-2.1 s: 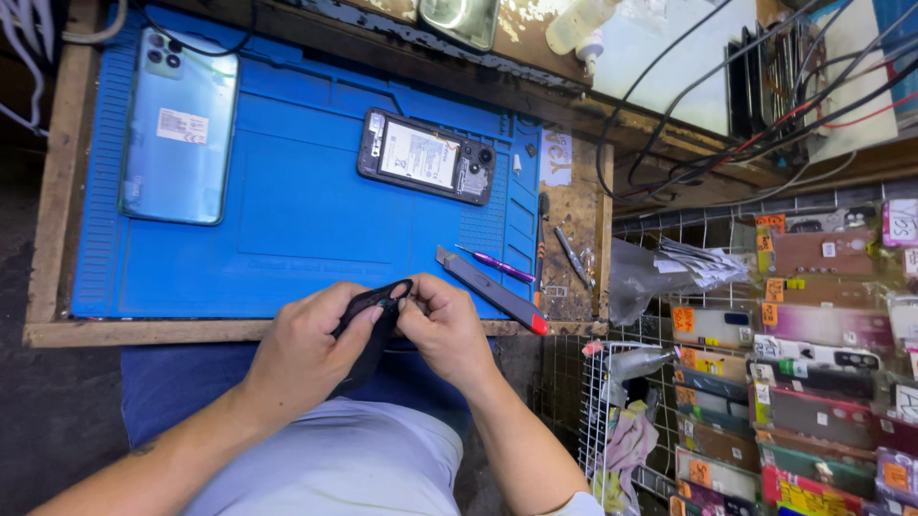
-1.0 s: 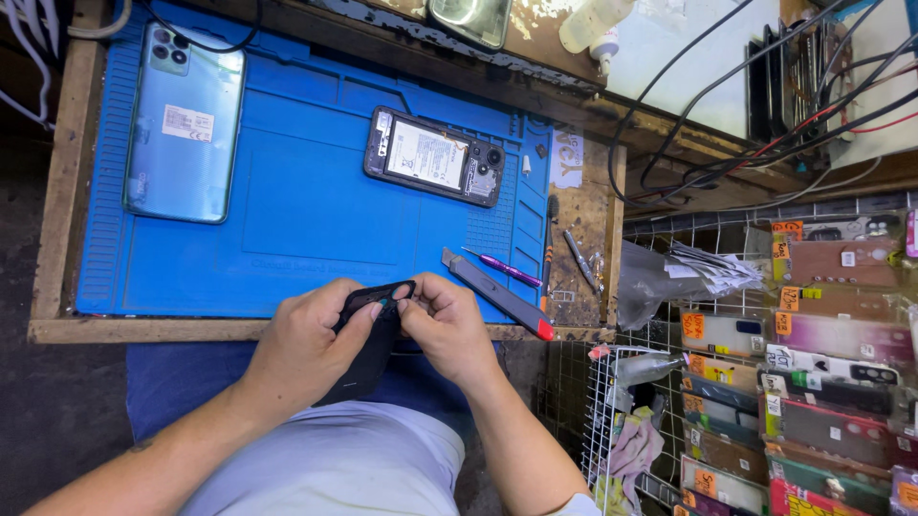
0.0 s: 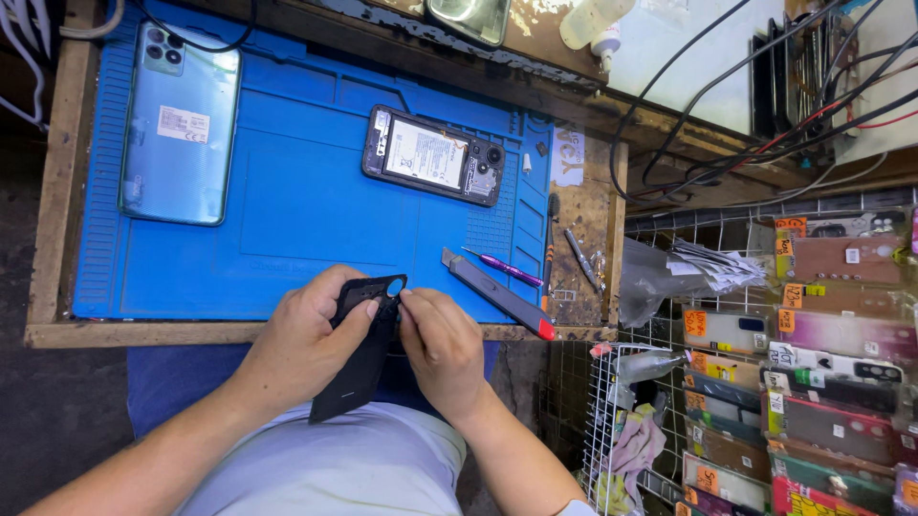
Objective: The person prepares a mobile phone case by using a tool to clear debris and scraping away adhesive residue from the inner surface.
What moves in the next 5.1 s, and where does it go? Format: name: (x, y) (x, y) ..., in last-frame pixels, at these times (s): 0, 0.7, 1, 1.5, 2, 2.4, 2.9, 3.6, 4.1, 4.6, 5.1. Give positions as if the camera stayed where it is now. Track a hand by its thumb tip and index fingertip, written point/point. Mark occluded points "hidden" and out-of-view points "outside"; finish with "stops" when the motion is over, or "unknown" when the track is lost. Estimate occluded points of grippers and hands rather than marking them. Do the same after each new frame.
right hand: (401, 307)/(404, 292) (404, 310)/(411, 309) (416, 320)/(419, 321) (424, 312)/(424, 310) (397, 315)/(399, 305) (401, 307)/(409, 308) (409, 311)/(415, 311) (417, 334)/(422, 333) (431, 339)/(445, 333) (403, 384)/(398, 370) (408, 315)/(402, 311)

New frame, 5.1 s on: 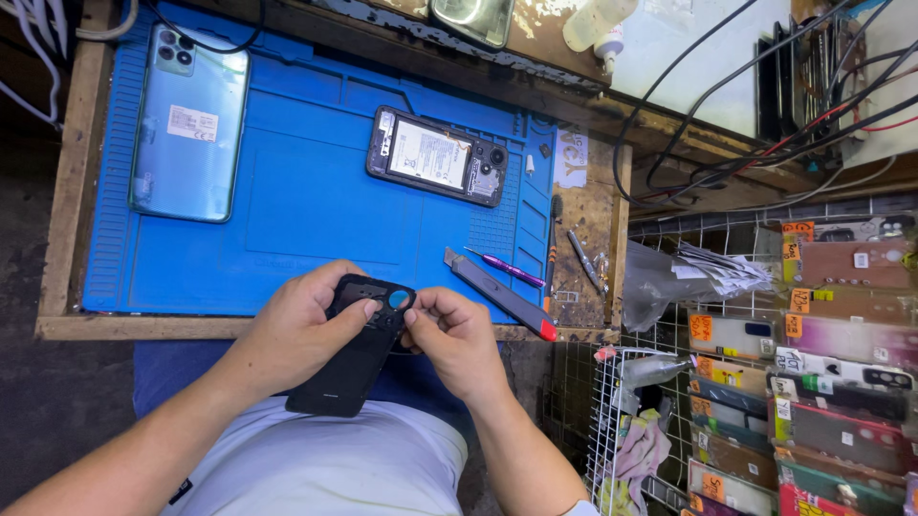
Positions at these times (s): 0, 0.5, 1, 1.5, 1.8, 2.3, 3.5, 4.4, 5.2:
black phone back cover: (351, 348) (351, 354) (361, 327) (346, 309) (347, 317) (351, 313) (358, 305) (356, 303) (364, 301)
left hand: (376, 307)/(381, 302) (379, 313)/(381, 311) (377, 315)/(374, 294) (399, 340)/(402, 316) (403, 353)/(399, 337) (410, 349)/(403, 326) (414, 346)/(416, 318) (405, 330)/(405, 305) (414, 341)/(417, 310)
right hand: (409, 313)/(403, 309) (398, 314)/(403, 317) (419, 320)/(410, 318) (416, 339)/(413, 326) (412, 345)/(416, 338) (418, 339)/(421, 331) (420, 340)/(424, 330) (425, 330)/(426, 320) (423, 339)/(428, 326)

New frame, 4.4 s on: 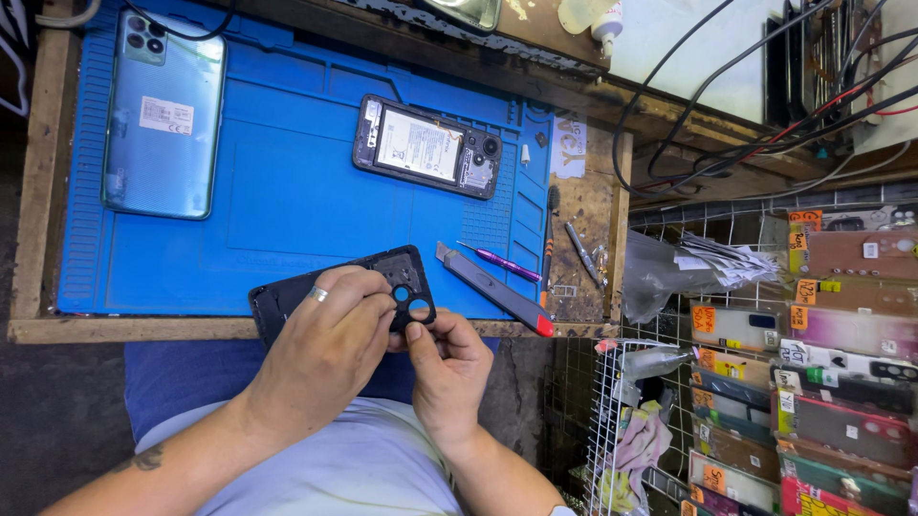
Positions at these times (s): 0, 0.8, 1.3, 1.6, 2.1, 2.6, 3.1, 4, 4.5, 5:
black phone back cover: (341, 302) (349, 300) (343, 306) (340, 305) (342, 303) (343, 305) (343, 311) (375, 306) (362, 327) (360, 331)
left hand: (390, 330)/(390, 305) (400, 342)/(403, 310) (395, 316)/(384, 303) (386, 308)/(376, 299) (384, 316)/(380, 301) (397, 321)/(390, 312) (392, 319)/(381, 314) (305, 301)/(316, 284) (365, 323)/(381, 300) (371, 337)/(392, 307)
right hand: (416, 328)/(415, 318) (413, 338)/(418, 325) (413, 331)/(420, 325) (414, 325)/(417, 322) (417, 322)/(418, 317) (411, 333)/(419, 327) (412, 328)/(421, 327) (449, 300)/(447, 302) (423, 309)/(436, 282) (404, 314)/(404, 304)

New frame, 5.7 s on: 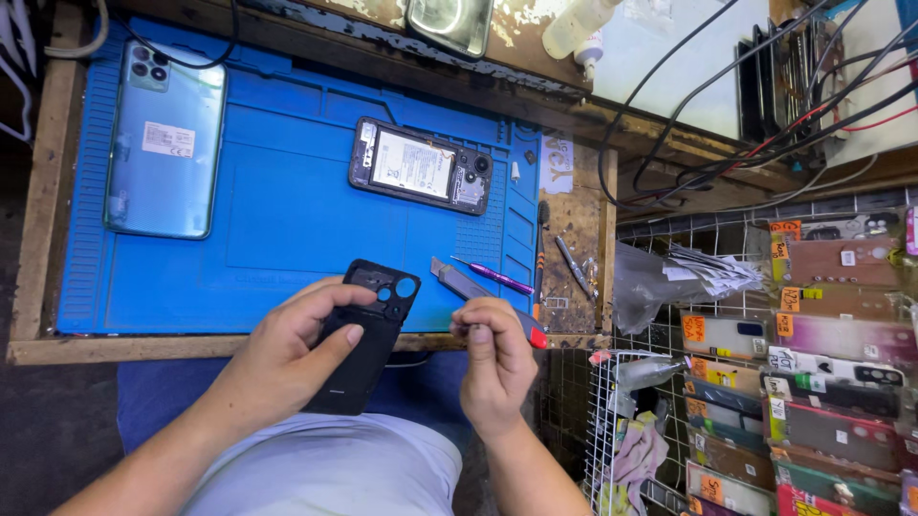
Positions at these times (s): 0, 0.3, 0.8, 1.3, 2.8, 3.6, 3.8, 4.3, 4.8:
black phone back cover: (360, 337) (365, 320) (366, 328) (358, 319) (370, 318) (385, 337) (384, 339) (378, 340) (382, 348)
left hand: (361, 332)/(378, 304) (368, 330)/(375, 290) (378, 339)/(378, 291) (341, 316)/(368, 280) (362, 320)/(379, 283) (374, 332)/(384, 312) (374, 334)/(385, 312) (374, 327)/(381, 306) (374, 336)/(383, 314)
right hand: (475, 322)/(464, 318) (424, 348)/(421, 331) (387, 341)/(389, 340) (506, 336)/(497, 335) (538, 392)/(549, 382) (406, 312)/(403, 305) (405, 314)/(404, 309) (398, 323)/(393, 305) (401, 327)/(398, 315)

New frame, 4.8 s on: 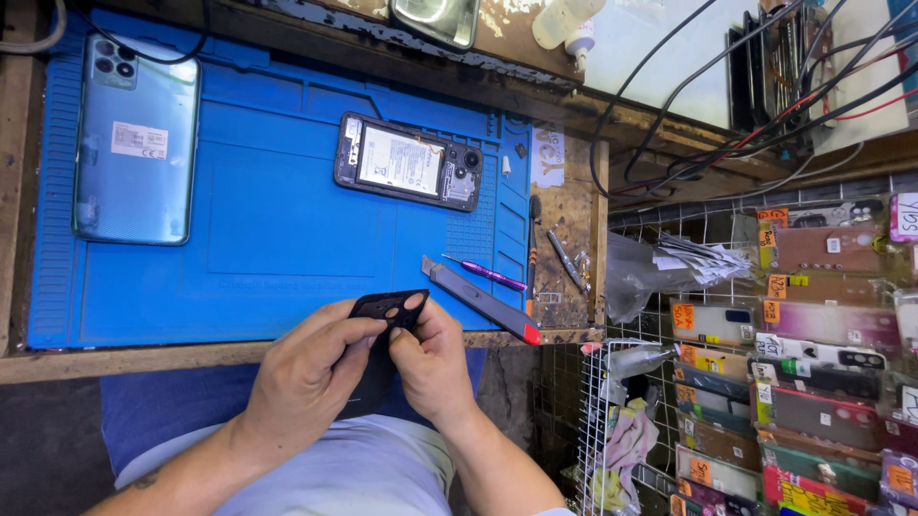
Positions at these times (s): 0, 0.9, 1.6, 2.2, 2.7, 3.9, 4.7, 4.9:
black phone back cover: (374, 353) (376, 349) (354, 341) (352, 347) (352, 351) (349, 340) (338, 335) (338, 325)
left hand: (366, 342)/(374, 319) (371, 334)/(381, 314) (353, 318)/(361, 300) (352, 323)/(361, 303) (354, 324)/(361, 305) (350, 325)/(336, 295) (336, 312)/(324, 281) (330, 302)/(287, 245)
right hand: (392, 329)/(390, 318) (394, 323)/(395, 314) (406, 331)/(391, 320) (394, 324)/(391, 325) (393, 328)/(393, 330) (400, 315)/(403, 295) (418, 314)/(424, 309) (406, 315)/(412, 317)

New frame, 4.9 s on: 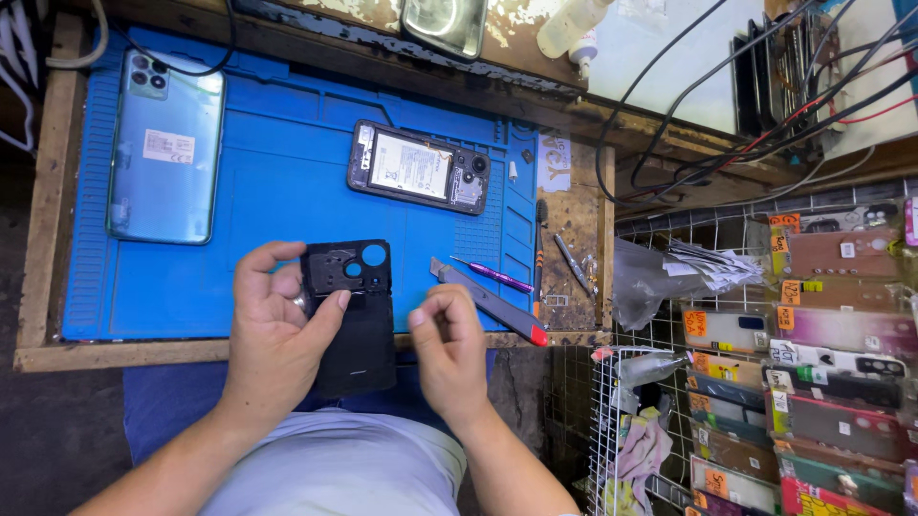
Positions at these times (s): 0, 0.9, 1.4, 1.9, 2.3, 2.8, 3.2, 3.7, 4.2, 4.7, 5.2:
black phone back cover: (350, 320) (368, 341) (368, 349) (374, 350) (380, 328) (383, 335) (375, 341) (377, 343) (382, 343) (384, 345) (377, 353)
left hand: (342, 298)/(303, 243) (338, 316)/(327, 274) (351, 327)/(349, 291) (354, 325)/(350, 289) (344, 308)/(338, 276) (353, 318)/(349, 287) (360, 323)/(354, 294) (360, 321)/(356, 294) (359, 314)/(354, 282) (362, 315)/(357, 286) (363, 317)/(367, 287)
right hand: (415, 312)/(420, 314) (390, 323)/(387, 308) (379, 314)/(378, 302) (396, 309)/(399, 307) (392, 312)/(395, 293) (378, 321)/(381, 299) (383, 326)/(395, 323) (392, 328)/(386, 312) (427, 298)/(415, 288) (392, 341)/(383, 314) (388, 334)/(391, 326)

